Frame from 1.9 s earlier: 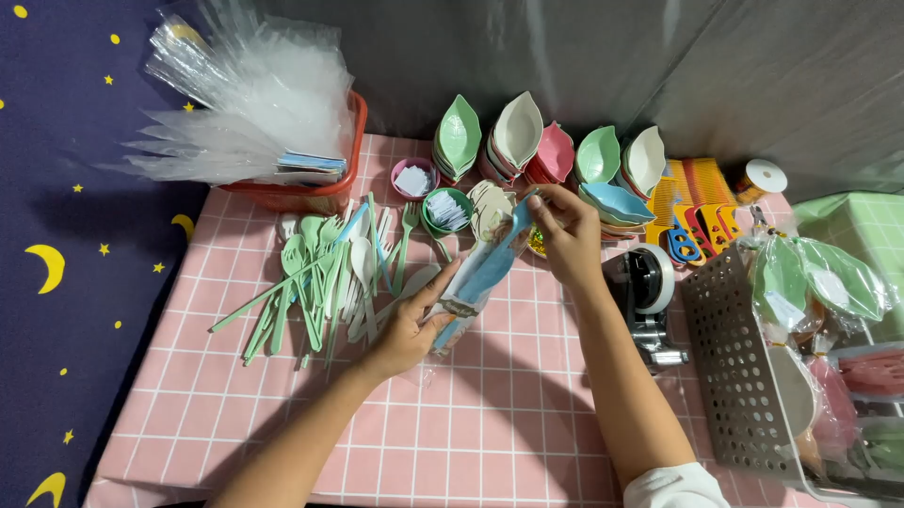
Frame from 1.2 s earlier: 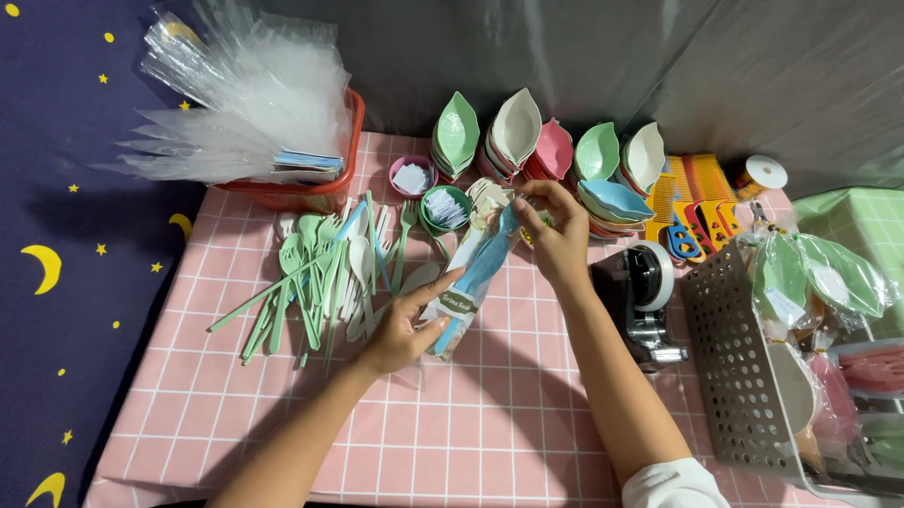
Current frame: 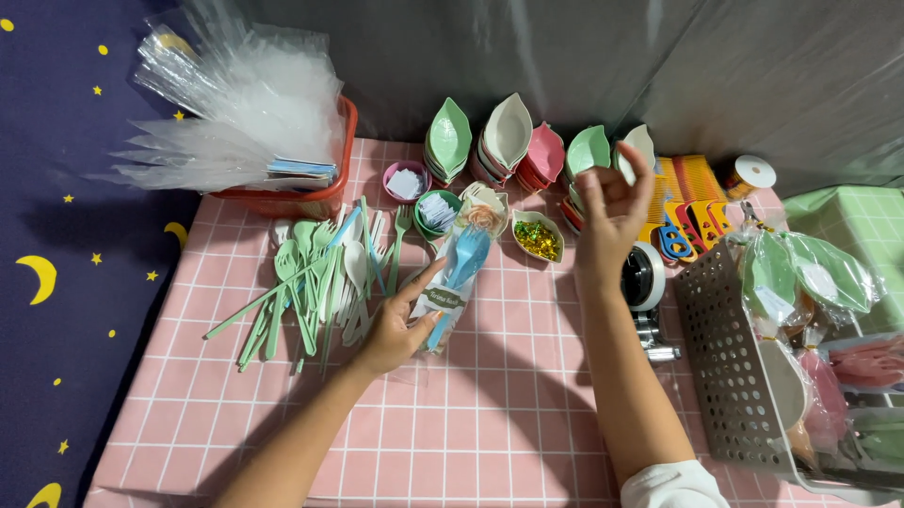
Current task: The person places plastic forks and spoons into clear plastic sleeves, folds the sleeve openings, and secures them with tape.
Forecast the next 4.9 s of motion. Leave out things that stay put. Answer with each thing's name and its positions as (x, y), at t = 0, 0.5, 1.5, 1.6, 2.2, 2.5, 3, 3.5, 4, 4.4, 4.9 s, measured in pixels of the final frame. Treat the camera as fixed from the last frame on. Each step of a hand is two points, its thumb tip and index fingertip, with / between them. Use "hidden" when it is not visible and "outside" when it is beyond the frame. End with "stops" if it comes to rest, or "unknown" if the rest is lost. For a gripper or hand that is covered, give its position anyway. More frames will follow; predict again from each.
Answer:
clear plastic sleeve with floral card: (458, 274) (462, 284) (445, 258) (427, 234) (313, 203) (300, 206) (291, 201) (303, 202) (297, 201) (254, 202) (329, 221)
blue plastic fork: (458, 275) (466, 281) (447, 261) (425, 241) (322, 215) (307, 214) (301, 211) (314, 214) (308, 213) (267, 213) (340, 228)
blue plastic chopstick: (371, 244) (371, 244) (371, 244) (371, 244) (371, 244) (379, 234) (390, 219) (400, 206) (402, 249) (396, 257) (459, 263)
blue plastic chopstick: (336, 238) (336, 238) (336, 238) (336, 238) hidden hidden hidden hidden hidden (374, 235) (477, 260)
left hand: (441, 319)/(448, 265) (445, 321)/(454, 266) (413, 295)/(435, 256) (396, 287)/(406, 243) (321, 261)/(296, 227) (309, 258)/(285, 230) (304, 257)/(275, 228) (315, 258)/(287, 230) (314, 261)/(275, 231) (288, 252)/(231, 223) (351, 268)/(354, 248)
right hand: (588, 175)/(623, 148) (493, 231)/(502, 223) (517, 200)/(525, 185) (523, 194)/(528, 182) (378, 276)/(374, 257) (375, 239)/(365, 230) (351, 226)/(348, 229) (443, 220)/(431, 218) (390, 265)/(369, 252) (394, 272)/(383, 266) (477, 291)/(470, 280)

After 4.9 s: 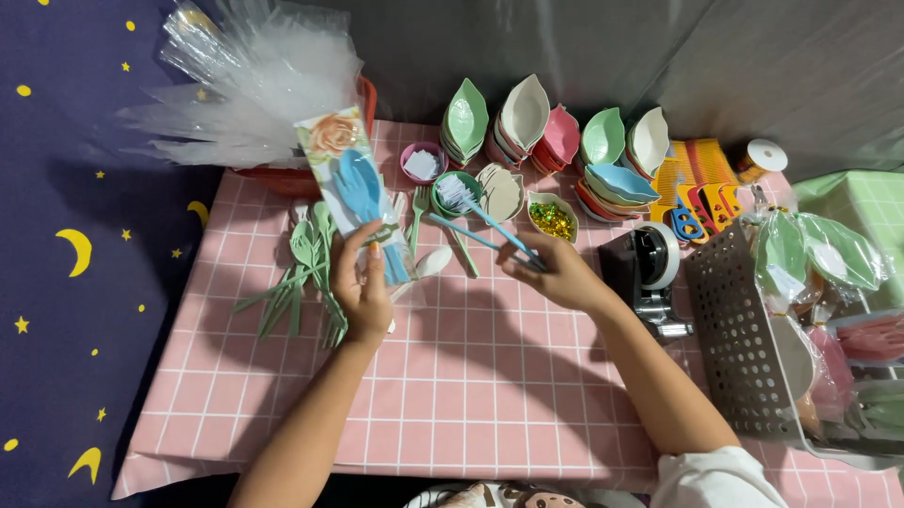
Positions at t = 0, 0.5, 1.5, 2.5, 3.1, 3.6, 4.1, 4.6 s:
clear plastic sleeve with floral card: (356, 198) (408, 215) (415, 216) (452, 235) (470, 247) stops
blue plastic fork: (366, 205) (414, 219) (422, 220) (454, 245) (471, 253) (481, 253) stops
blue plastic chopstick: (480, 240) (506, 313) (505, 312) (623, 151) (592, 122) (531, 152) (500, 188) (506, 176)
blue plastic chopstick: (503, 234) (556, 305) (512, 304) (616, 150) (579, 123) (523, 153) (496, 185) (502, 174)
left hand: (376, 244)/(380, 224) (409, 255)/(423, 238) (414, 256)/(428, 236) (443, 275)/(419, 226) (455, 282)/(449, 236) (456, 283)/(453, 241) (458, 283)/(451, 237) (459, 286)/(446, 230)
right hand: (497, 268)/(491, 257) (576, 316)/(563, 308) (514, 283)/(500, 296) (595, 160)/(600, 152) (590, 109)/(599, 99) (513, 149)/(622, 68) (485, 173)/(530, 95) (507, 154)/(550, 93)

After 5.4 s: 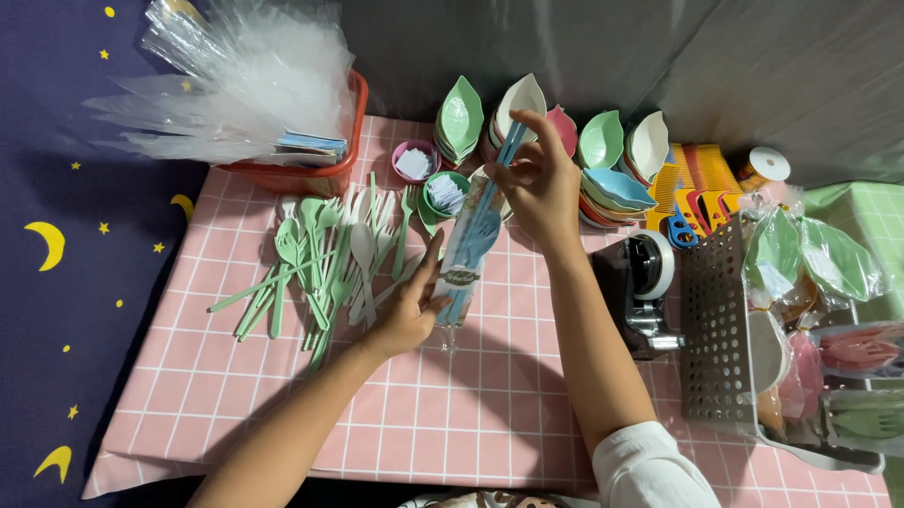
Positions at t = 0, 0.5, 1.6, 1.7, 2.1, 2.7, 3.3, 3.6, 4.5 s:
blue plastic chopstick: (489, 198) (469, 223) (471, 239) (469, 240) (462, 234) (458, 234) (452, 235) (458, 237) (466, 234)
blue plastic chopstick: (483, 196) (464, 221) (465, 238) (464, 238) (456, 233) (453, 233) (448, 234) (454, 235) (462, 233)
left hand: (454, 302)/(443, 231) (447, 291)/(424, 227) (437, 275)/(442, 289) (440, 275)/(446, 286) (432, 268)/(442, 265) (452, 288)/(443, 245) (451, 287)/(443, 246) (450, 285)/(450, 247) (469, 280)/(467, 247)
right hand: (489, 169)/(513, 118) (480, 166)/(484, 136) (506, 155)/(503, 151) (506, 157)/(502, 153) (492, 161)/(493, 150) (488, 168)/(486, 149) (479, 180)/(473, 146) (496, 171)/(477, 150) (516, 171)/(523, 147)

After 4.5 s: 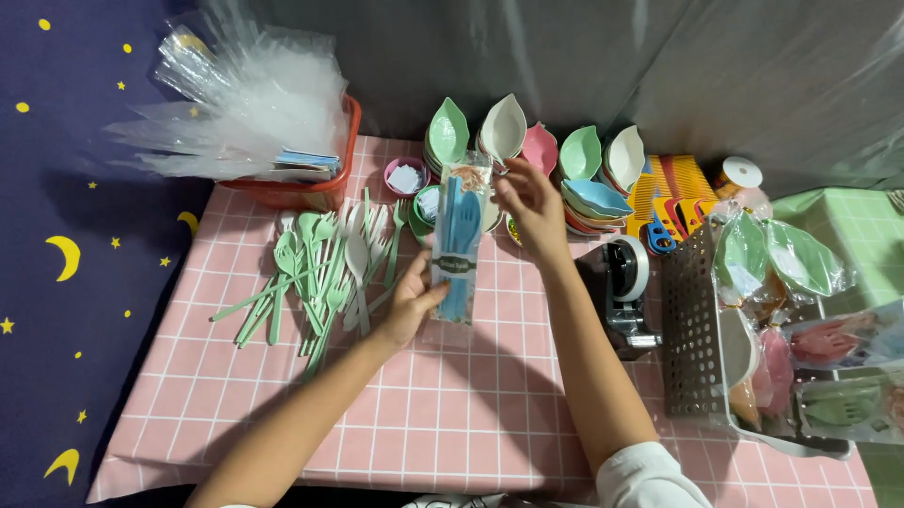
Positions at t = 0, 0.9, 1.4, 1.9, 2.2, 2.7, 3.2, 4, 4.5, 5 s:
clear plastic sleeve with floral card: (459, 243) (485, 344) (488, 351) (474, 355) (478, 337) (470, 319) (455, 311) (474, 282) stops
blue plastic fork: (462, 243) (492, 339) (495, 346) (481, 351) (484, 334) (477, 318) (461, 312) (480, 281) stops
blue plastic chopstick: (452, 241) (481, 338) (484, 345) (469, 351) (472, 334) (466, 315) (452, 307) (470, 278) stops
blue plastic chopstick: (448, 240) (476, 338) (478, 345) (464, 349) (467, 332) (462, 312) (448, 305) (465, 278) stops
left hand: (455, 285)/(453, 254) (483, 265)/(479, 240) (489, 267)/(493, 249) (481, 260)/(484, 258) (488, 264)/(482, 244) (492, 273)/(487, 254) (486, 264)/(487, 241) (468, 250)/(452, 221) (464, 249)/(468, 225) (460, 242)/(467, 238)
right hand: (496, 181)/(502, 160) (498, 285)/(504, 259) (497, 284)/(504, 268) (490, 282)/(489, 275) (504, 265)/(502, 259) (509, 261)/(513, 251) (504, 265)/(507, 254) (482, 281)/(481, 268) stops

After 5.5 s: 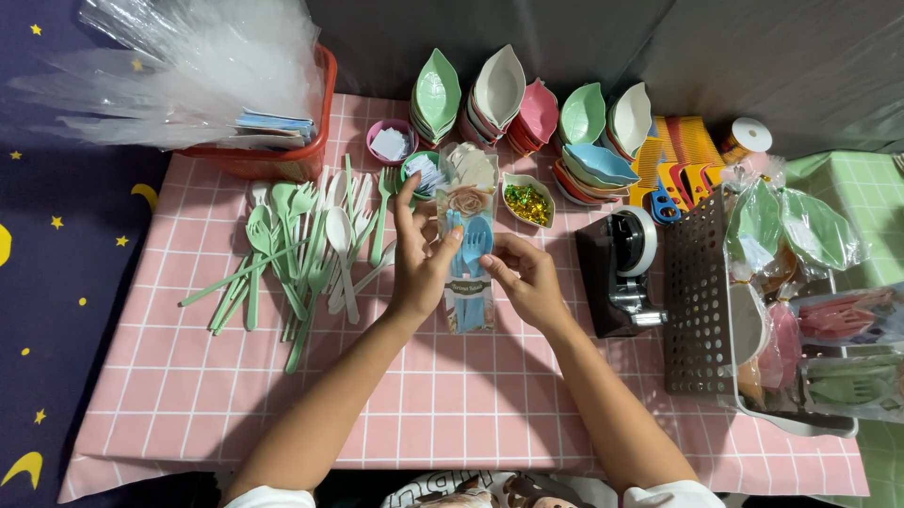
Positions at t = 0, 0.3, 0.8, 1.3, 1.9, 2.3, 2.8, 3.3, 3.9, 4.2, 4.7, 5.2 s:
clear plastic sleeve with floral card: (468, 258) (466, 264) (465, 265) (467, 279) (464, 274) (470, 288) (475, 308) (482, 303) (475, 304) (460, 304) (473, 302) (470, 307)
blue plastic fork: (473, 258) (470, 261) (471, 266) (471, 280) (469, 274) (474, 291) (480, 311) (486, 309) (479, 309) (464, 307) (477, 306) (474, 312)
blue plastic chopstick: (459, 261) (456, 264) (459, 273) (461, 286) (457, 280) (461, 295) (467, 314) (473, 307) (467, 308) (452, 307) (464, 303) (462, 312)
blue plastic chopstick: (455, 261) (452, 264) (455, 273) (457, 286) (453, 280) (457, 294) (463, 313) (468, 306) (461, 306) (447, 306) (459, 302) (456, 311)
left hand: (452, 233)/(414, 183) (458, 241)/(423, 184) (453, 222)/(457, 245) (460, 225)/(460, 255) (454, 220)/(453, 254) (470, 228)/(471, 252) (474, 237)/(464, 210) (470, 238)/(480, 214) (472, 236)/(461, 203) (468, 230)/(452, 204) (464, 226)/(487, 213) (469, 230)/(478, 225)
right hand: (479, 254)/(476, 242) (474, 260)/(473, 243) (483, 260)/(488, 225) (477, 265)/(478, 238) (473, 266)/(472, 244) (496, 253)/(500, 216) (516, 239)/(508, 230) (531, 234)/(521, 223) (521, 248)/(510, 238) stops

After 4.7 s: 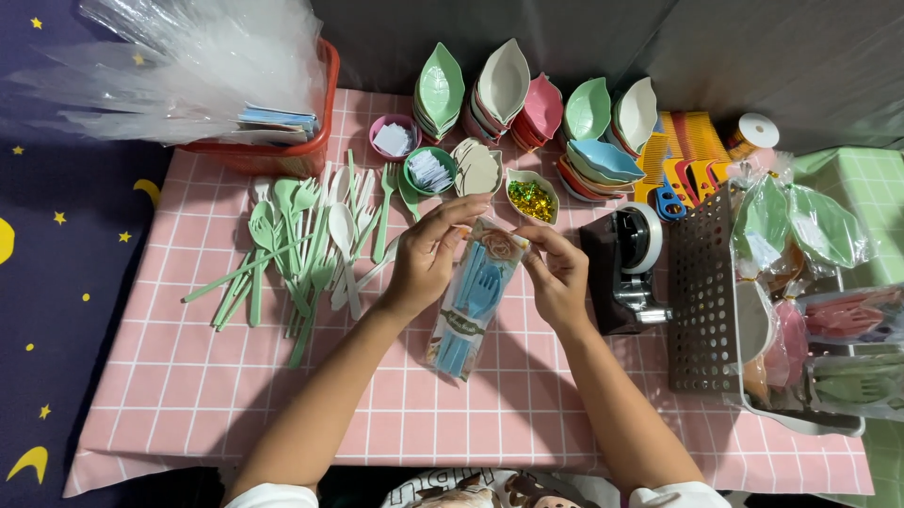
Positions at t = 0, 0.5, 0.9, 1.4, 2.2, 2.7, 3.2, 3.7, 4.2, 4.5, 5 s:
clear plastic sleeve with floral card: (475, 299) (472, 304) (475, 299) (498, 298) (471, 273) (459, 276) (460, 275) (467, 289) stops
blue plastic fork: (479, 303) (476, 310) (480, 304) (503, 296) hidden hidden hidden hidden hidden hidden hidden
blue plastic chopstick: (466, 301) (463, 310) (467, 304) (490, 298) hidden hidden hidden hidden hidden hidden hidden
blue plastic chopstick: (460, 299) (458, 308) (461, 303) (486, 297) hidden hidden hidden hidden hidden hidden hidden
black tape dispenser: (624, 267) (624, 267) (624, 267) (624, 267) (624, 267) (624, 267) (624, 267) (624, 267) (624, 265) (620, 257) (615, 249)
left hand: (466, 223)/(489, 210) (471, 227)/(480, 222) (463, 225)/(468, 226) (488, 238)/(490, 250) (460, 231)/(465, 225) (451, 220)/(459, 224) (451, 226)/(458, 217) (477, 233)/(481, 231) (481, 235)/(483, 233) (476, 237)/(479, 236) (474, 240)/(478, 239)
right hand: (520, 245)/(512, 237) (521, 244)/(507, 234) (534, 246)/(514, 243) (524, 237)/(527, 247) (466, 267)/(475, 219) (456, 270)/(475, 227) (455, 267)/(462, 235) (574, 288)/(572, 276) (616, 326)/(696, 298) (602, 316)/(685, 290) (632, 282)/(640, 266)

